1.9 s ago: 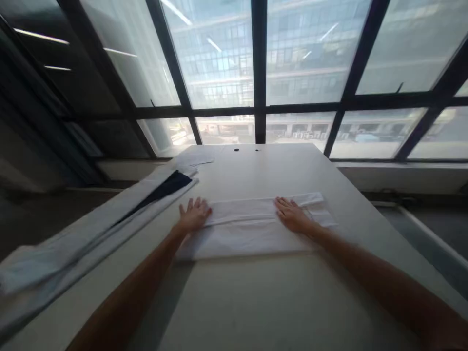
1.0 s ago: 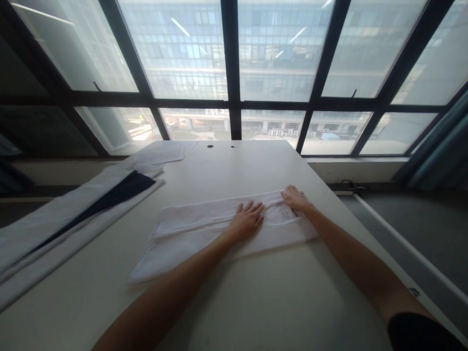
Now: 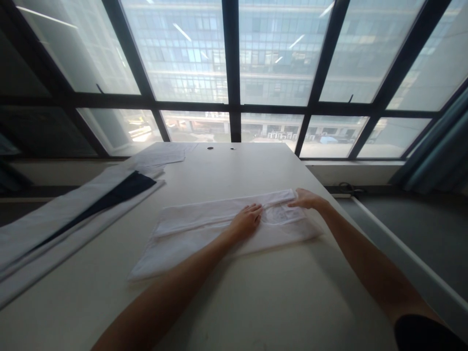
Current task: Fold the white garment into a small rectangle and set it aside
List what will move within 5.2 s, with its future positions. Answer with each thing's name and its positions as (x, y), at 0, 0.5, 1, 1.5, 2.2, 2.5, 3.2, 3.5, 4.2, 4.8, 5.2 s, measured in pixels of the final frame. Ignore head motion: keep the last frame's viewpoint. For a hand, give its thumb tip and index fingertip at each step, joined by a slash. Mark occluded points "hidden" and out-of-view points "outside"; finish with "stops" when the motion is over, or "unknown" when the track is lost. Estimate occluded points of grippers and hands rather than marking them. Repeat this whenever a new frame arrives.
white garment: (227, 227) (227, 227) (226, 228) (217, 230) (215, 230) (214, 230) (215, 230) (213, 230) stops
left hand: (260, 216)/(266, 209) (260, 216)/(266, 209) (258, 205)/(263, 201) (249, 197)/(247, 196) (246, 201)/(245, 200) (244, 201)/(242, 187) (256, 212)/(256, 202) (255, 211)/(256, 201) (247, 204)/(246, 196) (240, 202)/(238, 194) (232, 196)/(235, 189)
right hand: (288, 209)/(292, 198) (292, 204)/(291, 202) (277, 191)/(273, 184) (260, 220)/(252, 209) (249, 254)/(244, 232) (258, 212)/(253, 199) (263, 198)/(262, 190) (254, 235)/(256, 215) (245, 287)/(228, 270) (248, 254)/(240, 234) (263, 226)/(254, 213)

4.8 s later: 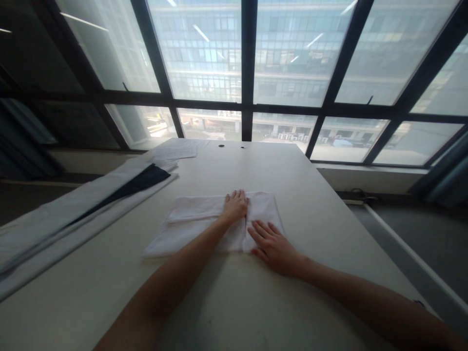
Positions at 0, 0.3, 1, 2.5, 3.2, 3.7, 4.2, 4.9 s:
left hand: (247, 199)/(246, 191) (240, 193)/(243, 186) (256, 202)/(260, 192) (266, 214)/(266, 201) stops
right hand: (252, 249)/(246, 230) (270, 223)/(260, 210) (262, 232)/(259, 216) (265, 198)/(266, 191) (270, 224)/(268, 213) (268, 224)/(266, 212) (274, 218)/(273, 207) (269, 219)/(266, 208)

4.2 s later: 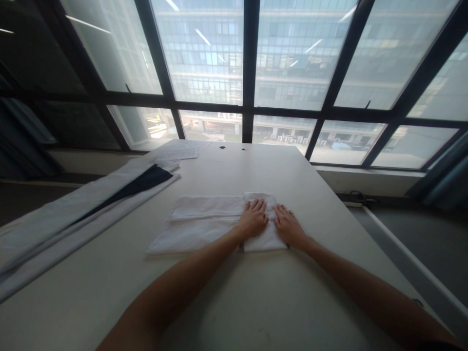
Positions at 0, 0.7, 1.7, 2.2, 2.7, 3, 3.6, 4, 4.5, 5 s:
right hand: (275, 219)/(274, 208) (271, 219)/(267, 209) (270, 219)/(266, 210) (270, 219)/(266, 210) (270, 220)/(266, 211) (270, 220)/(265, 211) (273, 218)/(266, 216) (262, 238)/(254, 237) (262, 259)/(255, 259) (269, 221)/(264, 208)

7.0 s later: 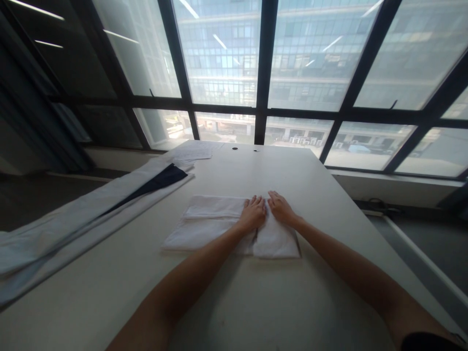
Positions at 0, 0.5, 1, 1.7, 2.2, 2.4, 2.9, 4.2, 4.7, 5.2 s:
white garment: (235, 225) (235, 225) (237, 225) (236, 221) (237, 221) (237, 221) (249, 222) (240, 219) (239, 218) (256, 219)
left hand: (265, 208)/(267, 201) (264, 209)/(267, 199) (242, 196)/(243, 191) (190, 212)/(193, 206) (199, 210)/(193, 216) (203, 211)/(200, 207) (231, 202)/(231, 190) (197, 199)/(201, 198) unknown
right hand: (270, 199)/(268, 192) (268, 216)/(267, 204) (257, 229)/(259, 213) (264, 220)/(263, 208) (264, 221)/(263, 208) (264, 221)/(263, 208) (264, 221)/(263, 208) (249, 215)/(248, 203) (213, 216)/(217, 207) (260, 200)/(258, 194)

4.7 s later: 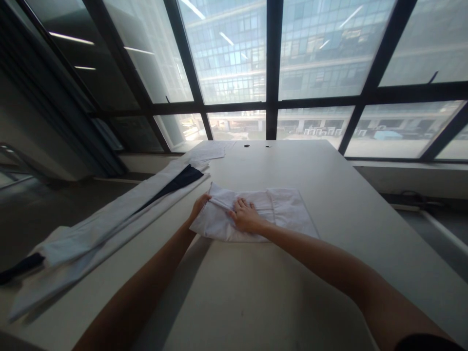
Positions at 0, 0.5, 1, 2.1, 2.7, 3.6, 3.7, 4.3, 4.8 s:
white garment: (253, 214) (270, 216) (271, 216) (269, 215) (269, 219) (270, 219) stops
right hand: (228, 213)/(231, 203) (274, 196)/(271, 190) (272, 208)/(267, 200) (291, 210)/(289, 213) (291, 229)/(289, 230) (298, 230)/(292, 216) (299, 230)/(291, 220) (298, 231)/(293, 220) (280, 249)/(270, 231)

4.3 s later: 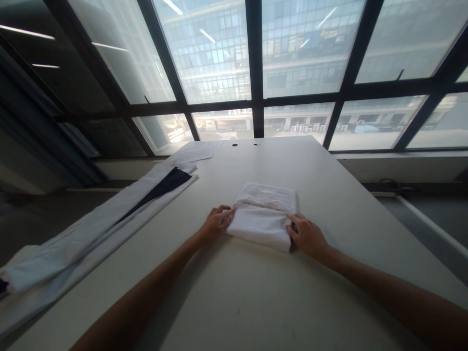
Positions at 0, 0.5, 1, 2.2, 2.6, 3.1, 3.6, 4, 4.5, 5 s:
left hand: (230, 217)/(236, 209) (259, 235)/(267, 221) (247, 225)/(250, 211) (229, 208)/(229, 202) (233, 210)/(232, 205) (241, 217)/(246, 207) (249, 233)/(253, 215) (246, 234)/(249, 215) (267, 252)/(272, 228) (267, 250)/(271, 227)
right hand: (289, 225)/(284, 214) (272, 243)/(261, 227) (270, 252)/(266, 231) (293, 216)/(290, 213) (287, 225)/(291, 222) (281, 229)/(275, 222) (272, 267)/(264, 236) (281, 226)/(277, 223) (282, 224)/(271, 219) (297, 258)/(284, 251)

